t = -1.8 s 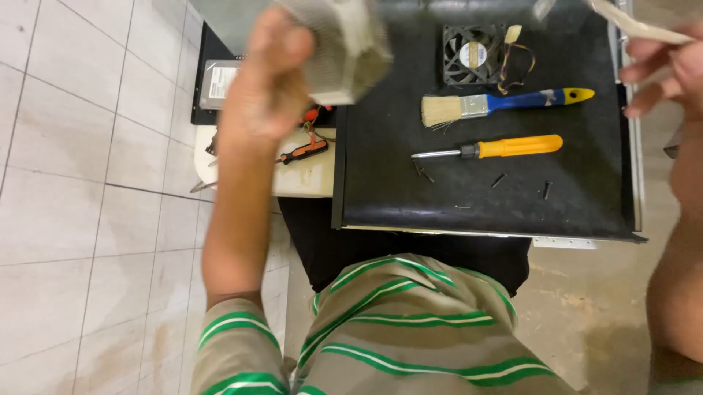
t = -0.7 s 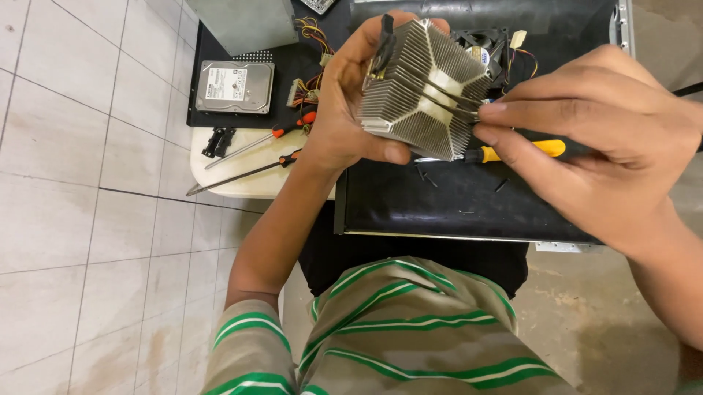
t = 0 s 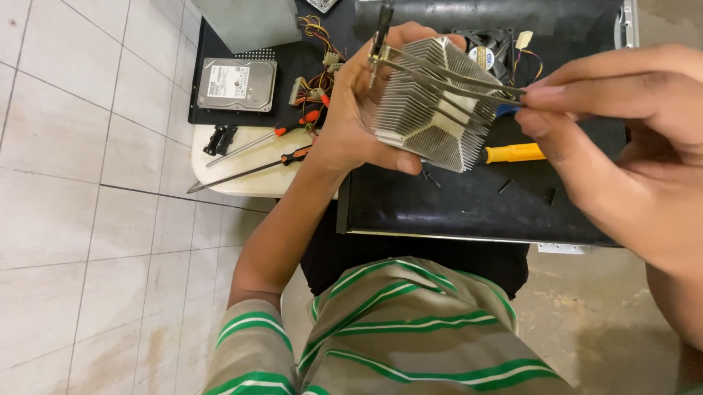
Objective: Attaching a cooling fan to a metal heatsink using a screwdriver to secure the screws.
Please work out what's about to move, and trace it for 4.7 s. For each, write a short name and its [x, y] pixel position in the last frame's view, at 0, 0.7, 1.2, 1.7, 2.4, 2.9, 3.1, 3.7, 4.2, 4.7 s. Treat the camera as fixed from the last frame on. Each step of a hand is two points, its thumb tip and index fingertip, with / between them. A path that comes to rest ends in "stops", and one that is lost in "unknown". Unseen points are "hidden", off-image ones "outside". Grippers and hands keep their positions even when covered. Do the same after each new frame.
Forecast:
finned metal heatsink: [437, 105] [427, 96] [426, 95] [421, 90] [428, 119] [431, 117] [429, 118] [423, 115] stops
metal retention clip with black lever: [445, 75] [430, 88] [430, 94] [427, 92] [429, 116] [435, 116] [432, 117] [428, 116] [427, 117] [421, 117]
left hand: [416, 167]/[430, 41] [395, 166]/[411, 31] [394, 164]/[394, 24] [394, 154]/[386, 20] [430, 170]/[419, 71] [444, 161]/[411, 54] [441, 164]/[402, 56] [437, 159]/[394, 57] [435, 161]/[392, 56] [432, 160]/[400, 79]
right hand: [525, 109]/[545, 97] [498, 126]/[507, 114] [495, 137]/[502, 119] [469, 145]/[477, 119] [452, 173]/[464, 75] [457, 114]/[481, 108] [467, 104]/[478, 115] [481, 107]/[487, 103] [472, 113]/[473, 111] [488, 105]/[485, 93]

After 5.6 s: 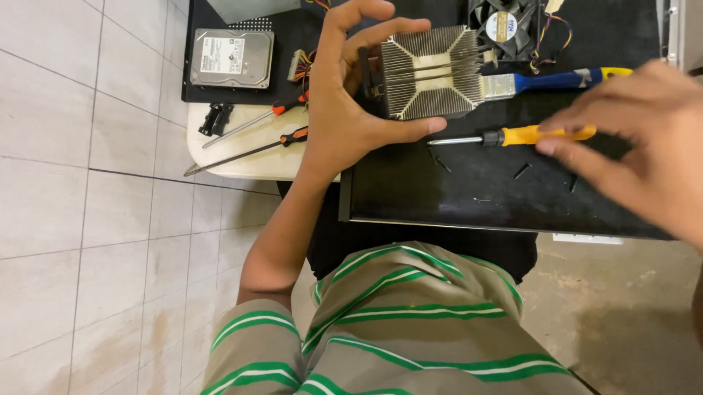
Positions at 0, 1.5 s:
right hand: [539, 143]/[544, 133] [528, 58]/[531, 30]

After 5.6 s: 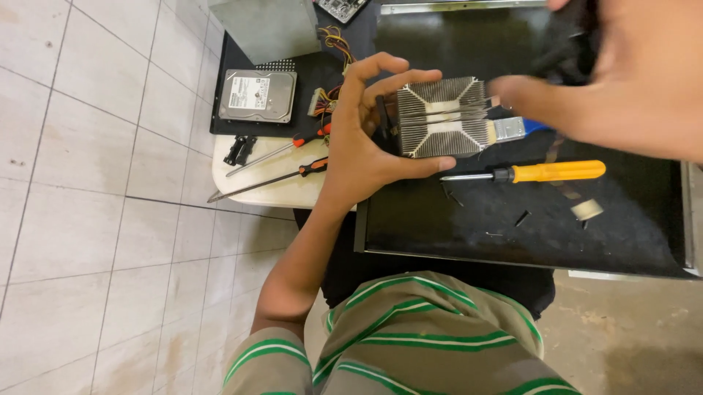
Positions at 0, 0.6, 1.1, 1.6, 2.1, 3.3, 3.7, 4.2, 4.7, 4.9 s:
finned metal heatsink: [442, 117] [436, 116] [436, 114] [437, 117] [390, 120] [393, 120] [391, 118] [387, 115] [388, 116] [416, 137]
metal retention clip with black lever: [442, 116] [436, 116] [436, 114] [437, 117] hidden [382, 105] [381, 103] [377, 98] stops
black cooling fan: [573, 46] [553, 60] [556, 59] [537, 85] [435, 109] [448, 107] [437, 107] [432, 101] [437, 102] [446, 85]
left hand: [454, 164]/[403, 73] [447, 165]/[386, 86] [443, 161]/[363, 123] [445, 161]/[369, 126] [427, 151]/[359, 130] [430, 152]/[368, 126] [434, 158]/[365, 123] [433, 151]/[360, 117] stops
right hand: [504, 93]/[558, 12] [490, 107]/[541, 44] [495, 107]/[546, 60] [496, 164]/[484, 40] [420, 182]/[386, 56] [453, 161]/[428, 85] [468, 185]/[427, 27] [470, 176]/[459, 43] [463, 155]/[457, 94] [476, 139]/[480, 92]

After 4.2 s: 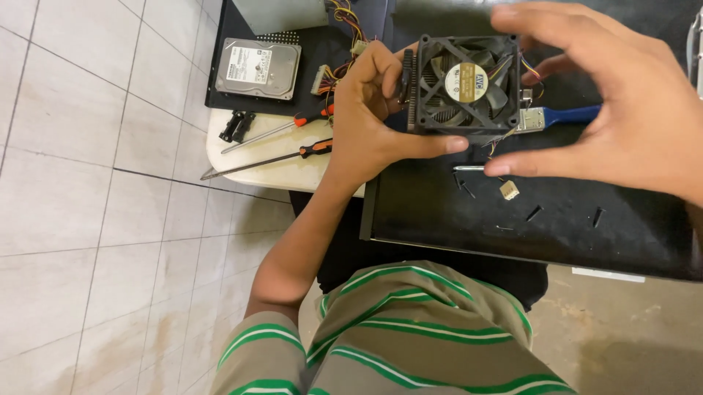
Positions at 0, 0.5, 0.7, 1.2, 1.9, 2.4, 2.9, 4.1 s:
finned metal heatsink: [415, 97] [417, 97] [444, 122] [417, 95] [415, 96] [414, 96] stops
black cooling fan: [467, 83] [468, 85] [480, 67] [472, 82] [469, 84] [467, 86] stops
right hand: [494, 168]/[500, 20] [491, 145]/[492, 78] [506, 128]/[518, 77] [493, 147]/[509, 93] [487, 144]/[502, 62] [504, 166]/[527, 34] [512, 217]/[503, 202] [669, 58]/[627, 46]

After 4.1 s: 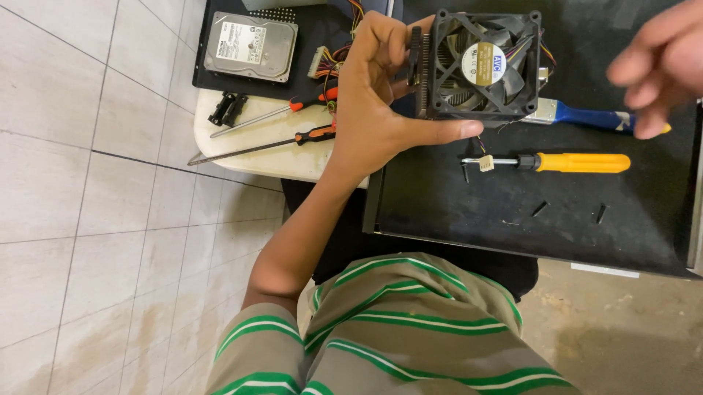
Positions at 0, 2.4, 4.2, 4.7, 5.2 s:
black cooling fan: [484, 64] [498, 82] hidden [488, 72] [489, 76]
right hand: [676, 51]/[635, 37] [547, 36]/[545, 73] unknown

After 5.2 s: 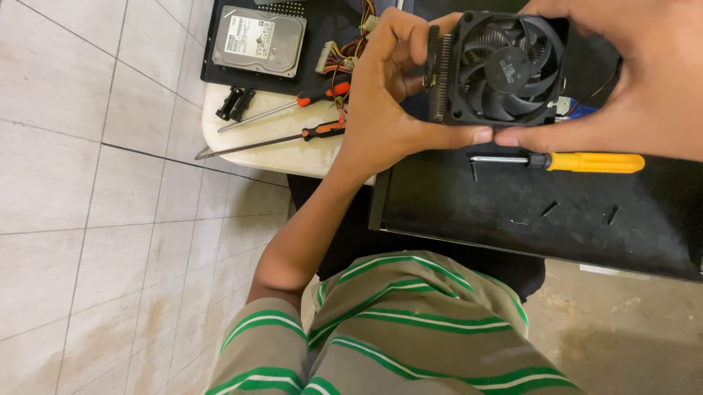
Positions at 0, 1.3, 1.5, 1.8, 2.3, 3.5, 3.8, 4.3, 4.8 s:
finned metal heatsink: [443, 77] [504, 219] [511, 219] [515, 221] [533, 235] [519, 248] [499, 201] [436, 164] [438, 138]
metal retention clip with black lever: [432, 57] [426, 245] [426, 246] [428, 247] [442, 245] [420, 254] [423, 209] [425, 151] [427, 129]
black cooling fan: [507, 69] [511, 291] [516, 296] [517, 297] [529, 317] [518, 317] [500, 265] [504, 164] [501, 137]
left hand: [485, 129]/[420, 66] [473, 305]/[472, 235] [478, 311]/[470, 239] [479, 310]/[471, 240] [487, 320]/[491, 272] [441, 305]/[458, 295] [460, 279]/[458, 284] [480, 215]/[466, 104] [484, 195]/[470, 76]
right hand: [504, 142]/[512, 23] [525, 333]/[536, 203] [532, 304]/[540, 208] [545, 304]/[539, 212] [559, 352]/[561, 232] [588, 362]/[541, 255] [541, 326]/[534, 194] [511, 229]/[547, 81] [507, 198]/[537, 70]

